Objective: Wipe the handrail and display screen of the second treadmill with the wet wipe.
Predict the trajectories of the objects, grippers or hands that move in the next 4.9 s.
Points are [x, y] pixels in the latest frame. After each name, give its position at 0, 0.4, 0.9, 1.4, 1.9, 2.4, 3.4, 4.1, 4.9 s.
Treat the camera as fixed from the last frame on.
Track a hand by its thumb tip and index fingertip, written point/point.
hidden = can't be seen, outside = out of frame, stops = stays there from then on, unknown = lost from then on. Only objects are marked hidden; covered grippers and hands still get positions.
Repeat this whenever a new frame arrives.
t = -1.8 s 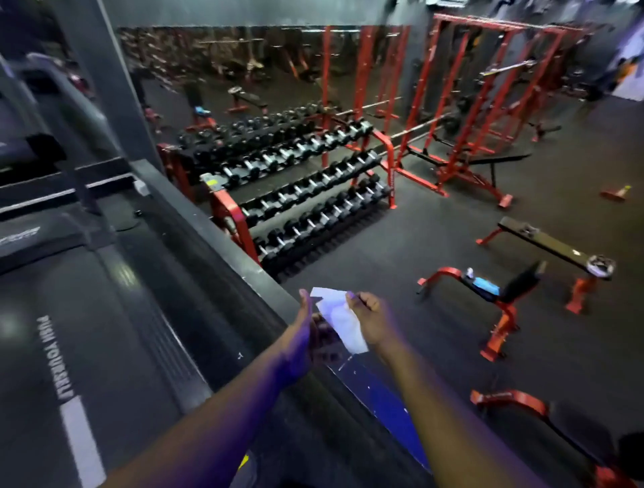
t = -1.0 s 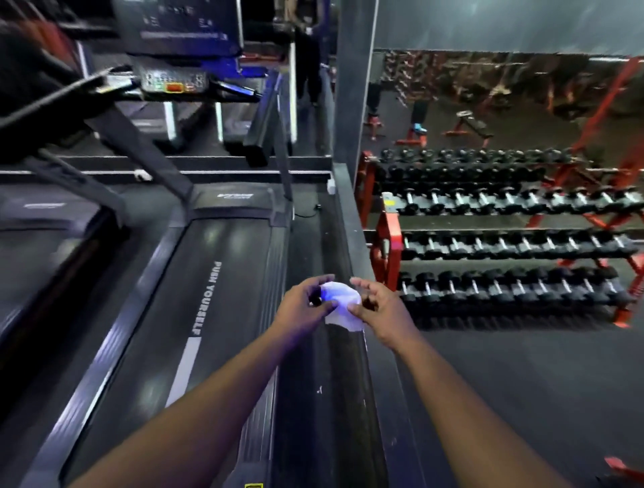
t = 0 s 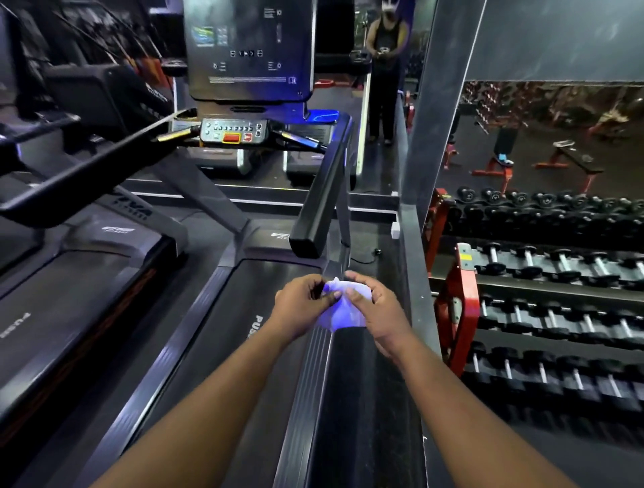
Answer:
white wet wipe: [343, 306] [330, 220] [332, 221] [326, 222] [330, 214] [335, 216] [333, 189] [339, 200] [342, 181]
left hand: [340, 292]/[330, 294] [305, 210]/[303, 212] [311, 213]/[305, 206] [305, 218]/[302, 208] [310, 218]/[304, 207] [308, 220]/[303, 207] [308, 218]/[307, 201] [311, 214]/[308, 195] [318, 199]/[314, 182]
right hand: [346, 290]/[345, 279] [338, 220]/[335, 210] [315, 230]/[321, 217] [303, 252]/[311, 226] [314, 233]/[323, 212] [328, 215]/[331, 214] [322, 199]/[317, 188] [331, 201]/[333, 198] [334, 183]/[336, 181]

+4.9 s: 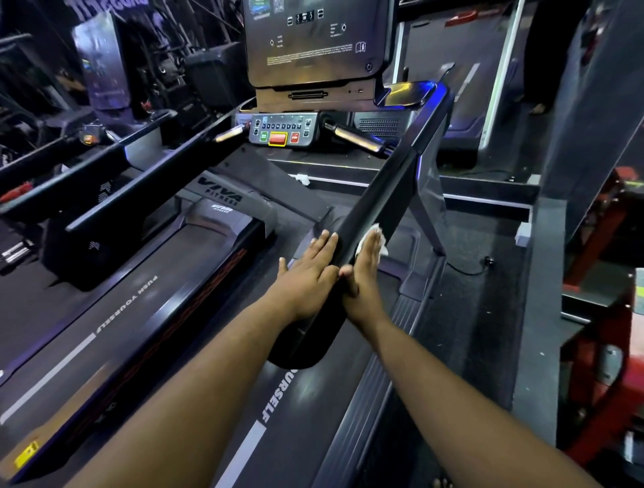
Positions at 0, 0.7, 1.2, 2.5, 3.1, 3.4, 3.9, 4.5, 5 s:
white wet wipe: [372, 241] [378, 219] [390, 198] [409, 177] [429, 141] [441, 130] [450, 116] [409, 192] [394, 194]
left hand: [333, 265]/[335, 232] [354, 238]/[355, 206] [370, 218]/[369, 189] [383, 196]/[382, 171] [400, 175]/[396, 151] [411, 163]/[405, 140] [412, 161]/[407, 137] [399, 171]/[395, 153] [367, 223]/[363, 195]
right hand: [343, 259]/[373, 229] [361, 238]/[373, 209] [374, 216]/[385, 189] [394, 184]/[409, 172] [421, 133]/[428, 137] [439, 119]/[439, 131] [449, 97]/[450, 118] [389, 198]/[406, 183] [370, 204]/[391, 180]

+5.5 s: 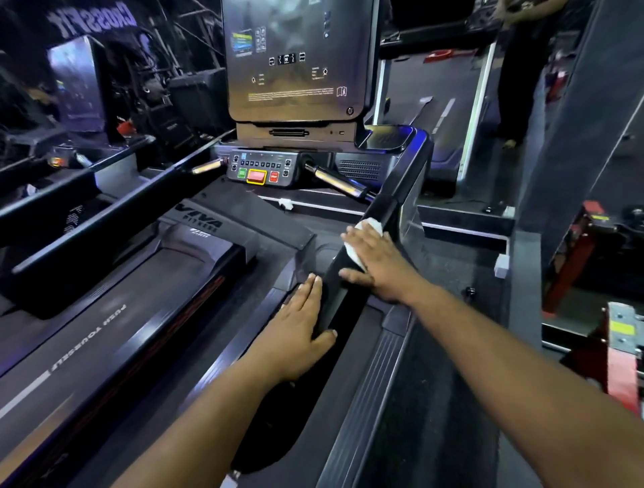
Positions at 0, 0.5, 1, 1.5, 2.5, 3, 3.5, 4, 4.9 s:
white wet wipe: [364, 239] [356, 247] [360, 238] [353, 257] [306, 357] [324, 369] [327, 313] [368, 260] [321, 304]
left hand: [333, 327]/[317, 272] [325, 322]/[320, 276] [326, 320]/[320, 275] [323, 313]/[307, 270] [263, 380]/[260, 322] [290, 394]/[295, 333] [312, 356]/[309, 310] [346, 297]/[335, 260] [293, 325]/[277, 300]
right hand: [341, 269]/[345, 231] [346, 263]/[336, 243] [344, 252]/[343, 233] [331, 276]/[339, 245] [285, 379]/[315, 332] [300, 382]/[329, 350] [318, 318]/[346, 285] [353, 267]/[376, 248] [297, 329]/[301, 295]

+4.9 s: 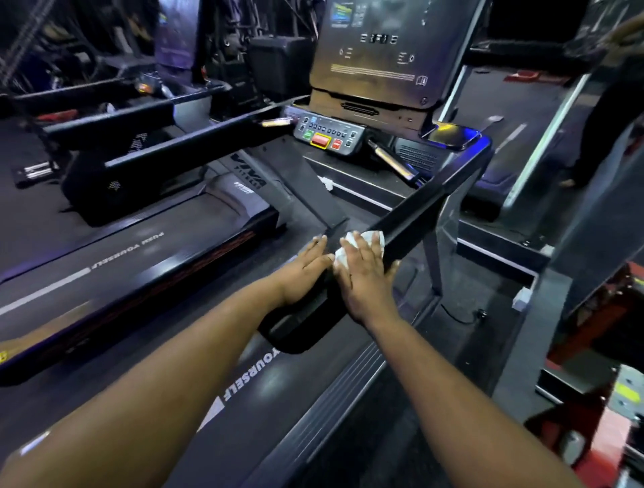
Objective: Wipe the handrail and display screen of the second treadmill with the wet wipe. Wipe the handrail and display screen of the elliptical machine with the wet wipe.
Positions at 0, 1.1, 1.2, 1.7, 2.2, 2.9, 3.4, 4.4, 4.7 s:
white wet wipe: [360, 249] outside outside outside hidden hidden outside outside outside
left hand: [334, 257]/[322, 239] outside outside outside unknown
right hand: [337, 261]/[344, 240] outside outside outside unknown

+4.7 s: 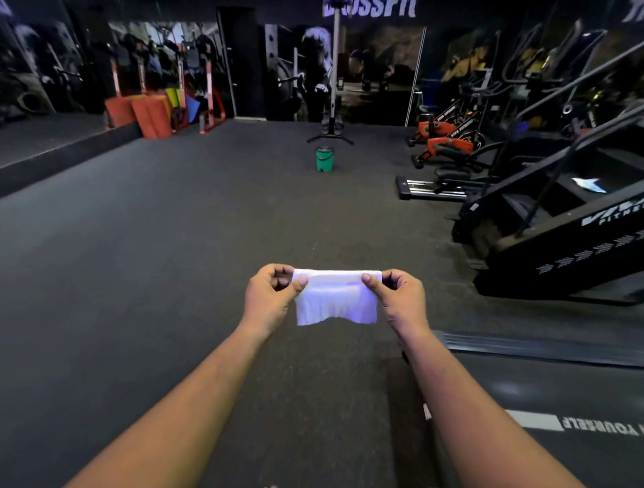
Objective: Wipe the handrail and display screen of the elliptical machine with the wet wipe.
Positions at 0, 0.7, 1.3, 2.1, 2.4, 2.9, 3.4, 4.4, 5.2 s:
white wet wipe: [337, 297] [339, 187] [362, 149] [388, 111] [401, 107] [412, 104] [437, 101] [482, 99] [522, 91]
left hand: [303, 280]/[294, 274] [328, 164]/[329, 173] [351, 129]/[360, 143] [384, 108]/[388, 104] [394, 102]/[400, 102] [410, 102]/[412, 99] [438, 98]/[440, 98] [481, 97]/[482, 100] [520, 90]/[523, 89]
right hand: [363, 277]/[370, 286] [358, 189]/[367, 180] [362, 140]/[364, 146] [395, 109]/[393, 106] [409, 105]/[405, 102] [415, 102]/[415, 102] [439, 101]/[440, 101] [482, 99]/[483, 100] [528, 92]/[525, 90]

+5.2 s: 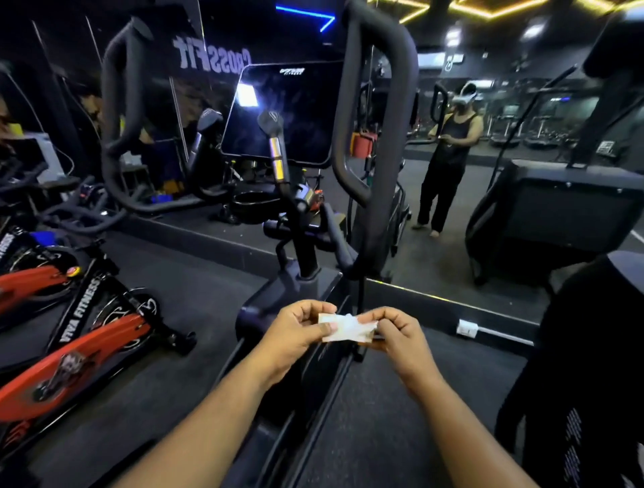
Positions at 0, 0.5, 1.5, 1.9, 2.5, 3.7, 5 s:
white wet wipe: [347, 328] [345, 245] [401, 69] [403, 73] [405, 45] [394, 15] [364, 103]
left hand: [333, 326]/[335, 313] [336, 236]/[338, 211] [367, 133]/[346, 87] [361, 132]/[349, 88] [359, 135]/[352, 88] [357, 137]/[351, 89] [363, 96]/[366, 95]
right hand: [377, 326]/[360, 324] [349, 245]/[347, 239] [396, 101]/[407, 61] [385, 111]/[410, 66] [377, 74]/[416, 27] [371, 65]/[405, 16] [360, 106]/[372, 104]

